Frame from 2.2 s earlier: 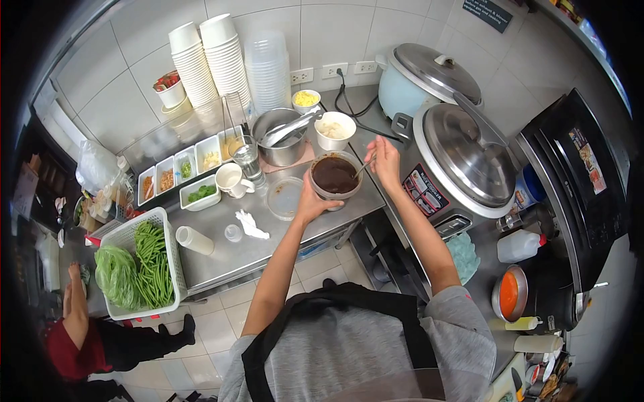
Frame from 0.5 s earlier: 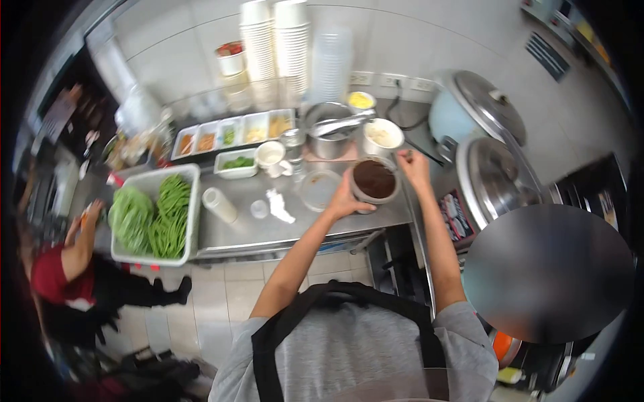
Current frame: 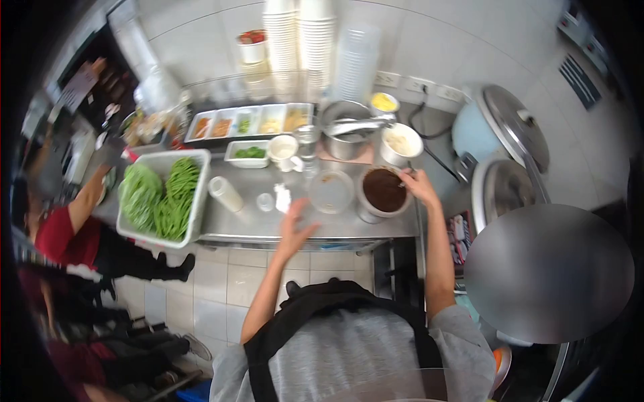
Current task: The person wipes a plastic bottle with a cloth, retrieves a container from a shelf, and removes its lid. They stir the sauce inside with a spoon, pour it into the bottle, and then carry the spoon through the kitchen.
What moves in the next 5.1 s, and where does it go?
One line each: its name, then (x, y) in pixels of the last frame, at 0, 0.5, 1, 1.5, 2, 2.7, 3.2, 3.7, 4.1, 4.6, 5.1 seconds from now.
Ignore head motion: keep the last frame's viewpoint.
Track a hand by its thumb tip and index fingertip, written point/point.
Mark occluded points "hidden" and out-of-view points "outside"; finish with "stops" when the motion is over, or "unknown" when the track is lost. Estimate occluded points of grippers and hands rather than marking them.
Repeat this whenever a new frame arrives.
round plastic tub of brown sauce: (383, 193) (380, 198) (290, 160) (225, 143) (214, 148) (215, 147) (216, 149) (214, 149) (213, 149) (208, 146) (207, 145)
long metal spoon: (401, 184) (403, 196) (319, 151) (249, 131) (236, 135) (238, 127) (238, 129) (237, 127) (236, 125) (229, 120) (227, 119)
left hand: (318, 226)/(307, 201) (238, 204)/(202, 198) (236, 206)/(220, 190) (229, 206)/(217, 188) (230, 200)/(217, 185) (234, 198)/(221, 183) stops
right hand: (401, 173)/(401, 180) (404, 185)/(402, 189) (316, 139)/(314, 143) (242, 119)/(246, 120) (231, 123)/(234, 124) (232, 124)/(234, 123) (232, 127)/(234, 124) (230, 127)/(232, 123) (229, 126)/(231, 122) (223, 122)/(225, 118) (221, 121)/(224, 115)

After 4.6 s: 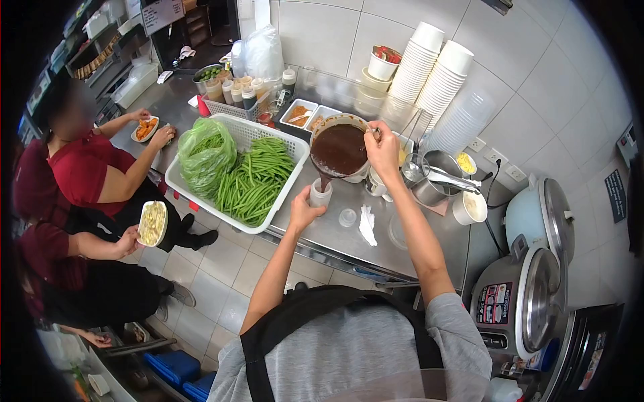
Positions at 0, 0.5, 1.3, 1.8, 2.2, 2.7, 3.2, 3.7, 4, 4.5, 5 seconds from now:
crumpled white wiping cloth: (367, 225) (367, 225) (367, 225) (367, 230) (375, 259) (289, 263) (271, 267) (289, 246) (297, 199) (305, 184) (307, 186)
left hand: (324, 207)/(319, 187) (324, 207)/(319, 187) (348, 239)/(360, 223) (365, 250)/(374, 243) (367, 264)/(374, 253) (279, 254)/(284, 247) (258, 258)/(275, 250) (288, 240)/(280, 221) (305, 216)/(304, 197) (327, 205)/(312, 186) (327, 210)/(313, 190)

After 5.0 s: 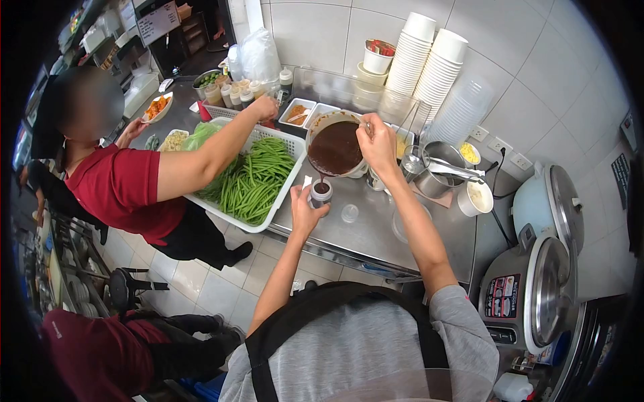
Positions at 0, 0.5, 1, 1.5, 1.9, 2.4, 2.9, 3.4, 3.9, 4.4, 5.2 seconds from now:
round plastic tub of brown sauce: (336, 145) (337, 147) (334, 152) (335, 152) (335, 153) (339, 153) (339, 156) stops
long metal spoon: (365, 128) (366, 131) (365, 137) (366, 137) (366, 140) (364, 150) (363, 154) (362, 158) (360, 159) stops
crumpled white wiping cloth: (307, 183) (300, 187) (284, 212) (290, 226) (290, 234) (291, 247) (288, 247) (290, 249) (291, 245) (294, 242) (292, 236)
left hand: (327, 207)/(313, 187) (325, 212)/(308, 187) (287, 219)/(290, 206) (283, 217)/(281, 212) (285, 226)/(284, 221) (287, 239)/(284, 234) (285, 239)/(275, 228) (291, 246)/(283, 231) (289, 239)/(281, 227) (289, 238)/(282, 227) (285, 234)/(281, 223)
right hand: (361, 128)/(365, 122) (361, 129)/(365, 123) (362, 134)/(364, 128) (363, 135)/(365, 130) (364, 136)/(366, 131) (368, 137)/(370, 132) (368, 139)/(369, 137) (368, 142)/(369, 141) stops

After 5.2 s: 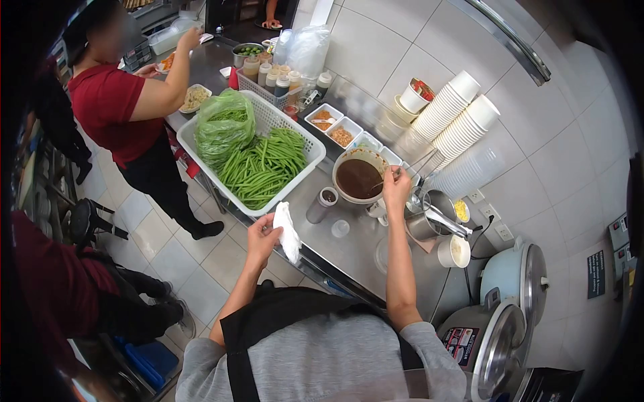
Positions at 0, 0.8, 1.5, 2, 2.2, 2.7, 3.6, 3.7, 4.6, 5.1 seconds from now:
round plastic tub of brown sauce: (360, 177) (385, 183) (393, 237) (377, 235) stops
long metal spoon: (381, 183) (410, 193) (419, 249) (402, 247) (402, 243) (416, 238) (416, 238) (416, 238) (399, 232) (442, 228)
crumpled white wiping cloth: (287, 232) (353, 201) (334, 258) (327, 252) (324, 252) (333, 251) (342, 250) (343, 249) stops
left hand: (281, 228)/(279, 216) (346, 192)/(352, 175) (332, 254)/(340, 247) (323, 250)/(329, 237) (319, 244)/(324, 239) (335, 243)/(338, 236) (330, 244)/(335, 234) (334, 239)/(342, 233) (356, 234)/(355, 232) (361, 233)/(357, 242)
right hand: (390, 170)/(389, 172) (417, 180)/(413, 179) (420, 240)/(416, 240) (401, 238)/(399, 240) (401, 236)/(400, 237) (408, 238)/(412, 237) (352, 243)/(352, 235) (351, 244)/(351, 237) (397, 225)/(399, 222) (446, 229)/(446, 223)

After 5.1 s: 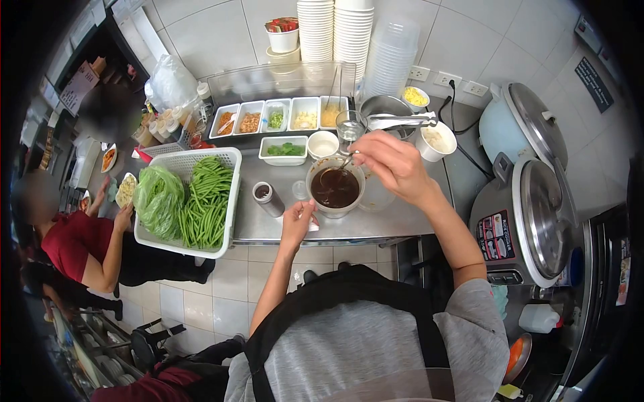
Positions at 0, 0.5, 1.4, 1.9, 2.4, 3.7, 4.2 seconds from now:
long metal spoon: (345, 164) (345, 166) (336, 176) (331, 180) (332, 177) (337, 171) (330, 182)
crumpled white wiping cloth: (312, 225) (311, 221) (311, 219) (315, 218) (316, 219) (304, 230) (276, 298)
left hand: (312, 201)/(316, 210) (313, 202)/(316, 208) (313, 200)/(316, 206) (316, 198)/(317, 207) (316, 201)/(320, 206) (302, 208)/(311, 211) (263, 289)/(270, 285)
right hand: (362, 154)/(356, 148) (373, 140)/(368, 137) (365, 145)/(360, 146) (363, 147)/(358, 144) (359, 153)/(357, 147) (373, 161)/(367, 158) (369, 168)/(362, 164)

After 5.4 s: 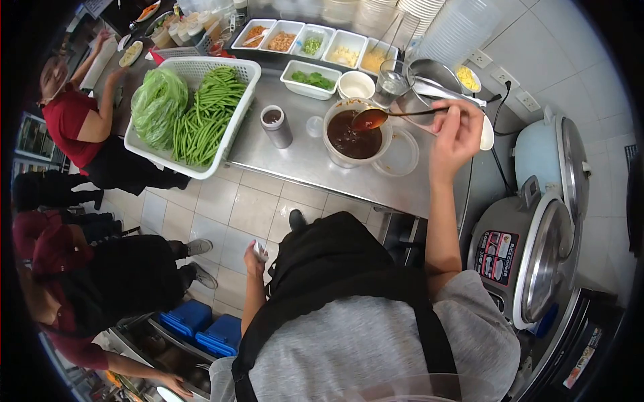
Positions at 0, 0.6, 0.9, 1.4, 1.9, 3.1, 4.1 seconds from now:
long metal spoon: (401, 114) (405, 121) (425, 118) (441, 108) (416, 109) (49, 183) (49, 192)
crumpled white wiping cloth: (260, 251) (262, 257) (265, 243) (294, 233) (268, 247) (80, 218) hidden
left hand: (252, 242)/(254, 240) (255, 246)/(258, 244) (260, 231)/(265, 228) (294, 215)/(302, 215) (259, 229)/(267, 223) (79, 215)/(80, 210) (87, 227)/(90, 227)
right hand: (450, 106)/(450, 102) (454, 114)/(447, 106) (473, 113)/(467, 106) (499, 102)/(495, 91) (472, 102)/(471, 90) (54, 169)/(54, 168) (49, 173)/(49, 174)

